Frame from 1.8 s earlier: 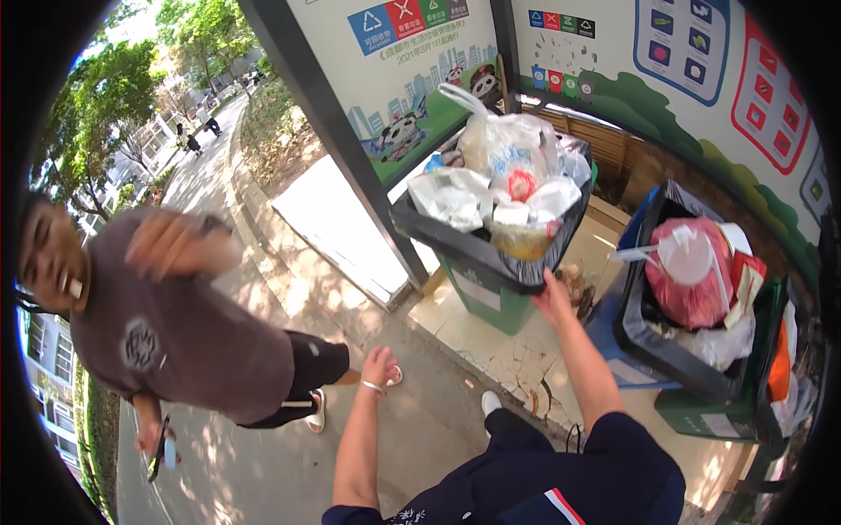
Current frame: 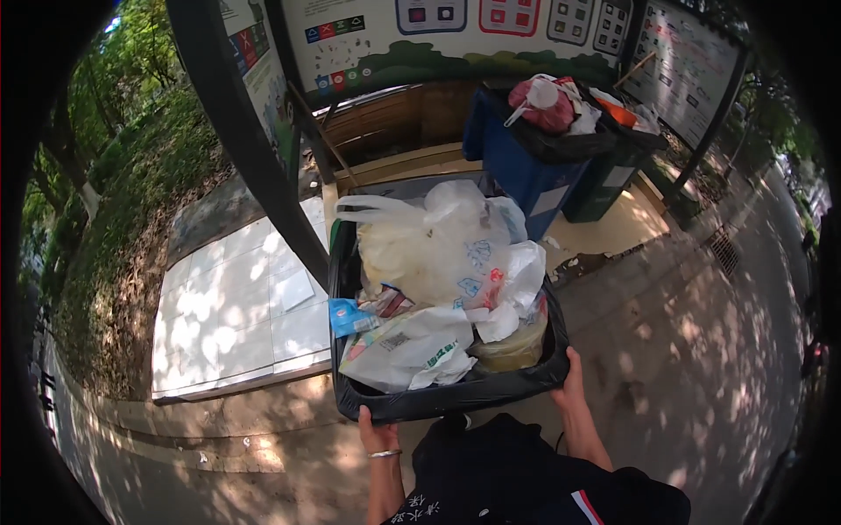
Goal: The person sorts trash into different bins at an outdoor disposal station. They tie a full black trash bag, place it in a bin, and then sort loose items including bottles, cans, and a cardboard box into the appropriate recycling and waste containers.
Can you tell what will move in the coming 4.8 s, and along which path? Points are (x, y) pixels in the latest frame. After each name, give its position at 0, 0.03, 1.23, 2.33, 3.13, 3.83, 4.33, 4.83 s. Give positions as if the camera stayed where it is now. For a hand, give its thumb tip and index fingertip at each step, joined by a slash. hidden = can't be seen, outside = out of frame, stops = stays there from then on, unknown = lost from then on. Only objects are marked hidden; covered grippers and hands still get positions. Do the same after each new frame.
green wheelie bin: (444, 308) (445, 314) (428, 485) (447, 489) stops
full black trash bag: (444, 304) (446, 315) (441, 521) outside (432, 508) (430, 522) outside (455, 514)
left hand: (362, 408)/(371, 395) (360, 413)/(369, 401) outside outside/(426, 509) (440, 524)/(400, 495) (315, 439)/(316, 446) (393, 522)/(391, 518) outside
right hand: (571, 349)/(558, 346) (572, 355)/(559, 351) (570, 518)/(561, 508) outside/(461, 493) (468, 342)/(478, 341) (493, 498)/(496, 487) (586, 458)/(588, 442) (584, 476)/(569, 473)

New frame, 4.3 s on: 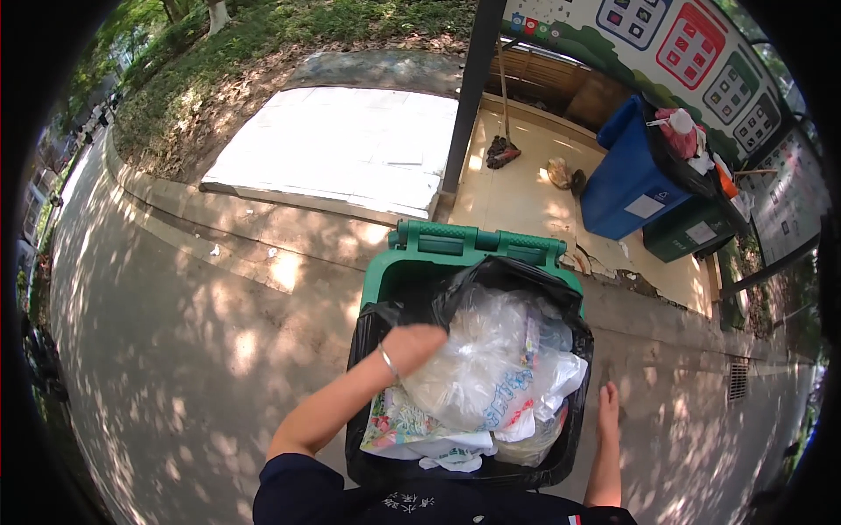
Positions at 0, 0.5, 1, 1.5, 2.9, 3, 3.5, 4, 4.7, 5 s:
green wheelie bin: (470, 354) (470, 354) (470, 354) (470, 354) (400, 404) (381, 412) (337, 411) (304, 332) (302, 337) (308, 346)
full black trash bag: (470, 374) (472, 370) (476, 389) (484, 398) (419, 401) (399, 409) (328, 401) (284, 303) (292, 325) (306, 336)
left hand: (433, 337)/(433, 331) (331, 393)/(339, 390) (361, 437)/(376, 425) (359, 369)/(356, 367) (378, 503)/(369, 498) (385, 503)/(373, 501) (413, 485)/(410, 477) (267, 472)/(240, 476) (210, 357)/(206, 365) (213, 375)/(207, 380)
right hand: (598, 391)/(602, 382) (579, 420)/(565, 414) (587, 465)/(579, 452) (670, 351)/(665, 357) (524, 402)/(523, 382) (488, 383)/(483, 362) (447, 389)/(471, 353) (384, 308)/(407, 282) (401, 321)/(426, 296) (423, 334)/(440, 309)

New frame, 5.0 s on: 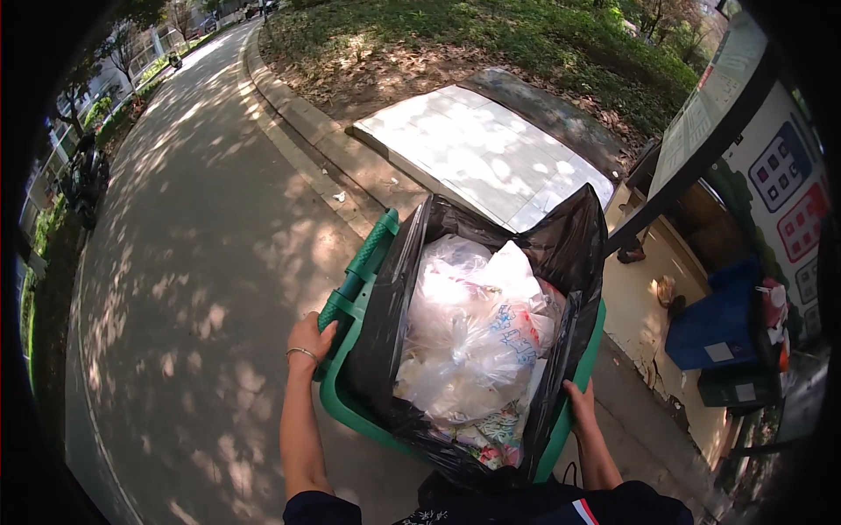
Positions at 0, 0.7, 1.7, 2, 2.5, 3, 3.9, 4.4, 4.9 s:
green wheelie bin: (463, 348) (391, 295) (383, 306) (383, 306) (383, 306) (383, 306) (383, 306) (383, 306) (381, 297)
full black trash bag: (473, 339) (387, 262) (386, 257) (382, 264) (380, 271) (386, 320) (374, 292) (393, 292) (389, 296)
left hand: (334, 324)/(320, 324) (292, 363)/(261, 337) (444, 339)/(396, 317) (446, 327)/(440, 323) (421, 291)/(417, 299) (417, 308)/(414, 303) (426, 276)/(416, 265) (349, 284)/(347, 276) (307, 371)/(284, 358)
right hand: (568, 382)/(580, 367) (500, 264)/(501, 240) (446, 317)/(443, 307) (452, 333)/(433, 305) (366, 195)/(357, 190) (417, 300)/(413, 287) (402, 309)/(394, 286) (395, 306)/(371, 273) (384, 322)/(372, 317)

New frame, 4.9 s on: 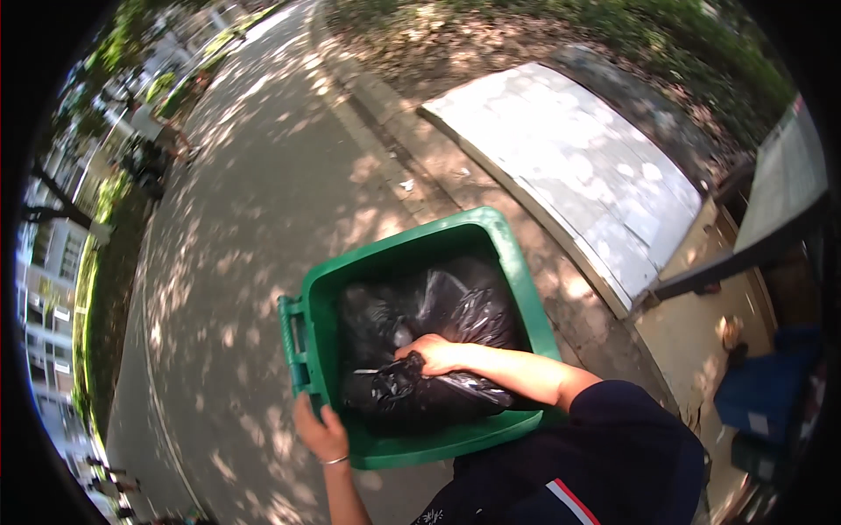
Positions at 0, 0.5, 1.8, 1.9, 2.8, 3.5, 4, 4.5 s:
green wheelie bin: (418, 339) (412, 349) (518, 292) (525, 288) (558, 248) (582, 221) (575, 223) (575, 223)
full black trash bag: (423, 344) (435, 341) (527, 252) (535, 251) (571, 202) (592, 200) (600, 234) (600, 202)
left hand: (333, 408)/(312, 396) (294, 421)/(291, 429) (523, 398)/(526, 410) (539, 386)/(541, 400) (612, 210)/(609, 219) (646, 190)/(640, 195) (628, 239)/(620, 237) (655, 208)/(648, 213)
right hand: (413, 371)/(403, 364) (415, 373)/(396, 362) (557, 266)/(540, 259) (564, 258)/(544, 251) (581, 199)/(580, 200) (616, 196)/(615, 198) (631, 184)/(623, 189) (640, 165)/(632, 169)

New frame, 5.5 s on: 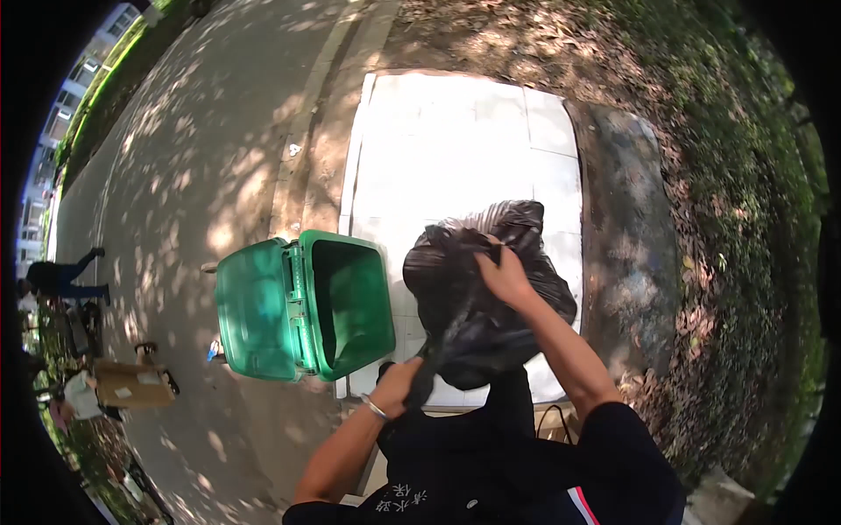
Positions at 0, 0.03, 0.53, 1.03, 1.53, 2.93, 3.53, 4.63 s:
full black trash bag: (486, 295) (483, 292) (493, 288) (523, 275) (520, 305) (532, 333) (533, 321) (538, 332)
left hand: (451, 371)/(458, 385) (432, 360)/(440, 373) (428, 348)/(415, 345) (416, 285)/(424, 285) (433, 367)/(433, 375) (438, 389)/(429, 390) (538, 371)/(546, 358) (415, 301)/(417, 323)
right hand: (501, 265)/(497, 253) (483, 260)/(483, 249) (518, 266)/(519, 264) (614, 271)/(605, 281) (618, 353)/(615, 360) (641, 379)/(631, 391) (508, 371)/(513, 357) (609, 412)/(604, 392)

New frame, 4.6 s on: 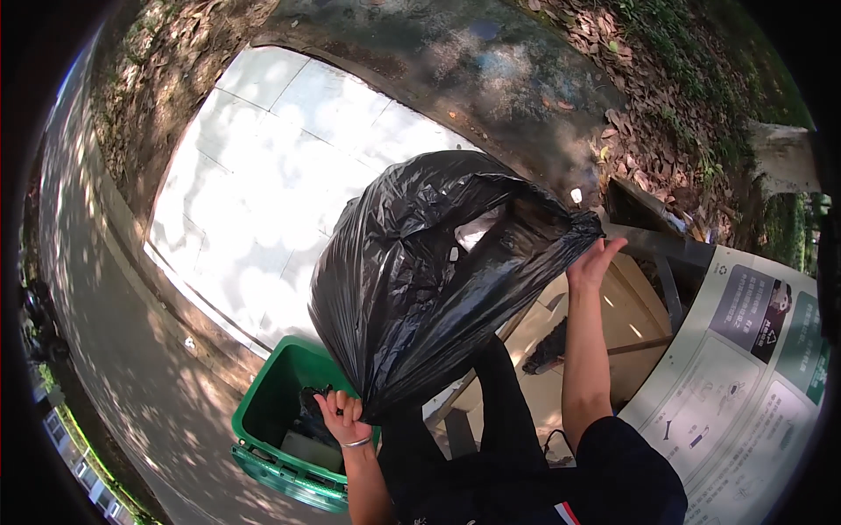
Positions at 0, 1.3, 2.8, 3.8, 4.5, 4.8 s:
full black trash bag: (434, 276) (428, 267) (415, 270) (419, 265) (421, 266) (414, 270)
left hand: (313, 395)/(333, 410) (458, 276)/(463, 269) (447, 291)/(437, 275) (427, 293)/(417, 314) (422, 307)/(411, 298) (405, 300)/(403, 294)
right hand: (618, 236)/(589, 213) (481, 302)/(475, 299) (451, 252)/(453, 257) (428, 338)/(431, 323) (443, 356)/(431, 349) (429, 286)/(421, 282)

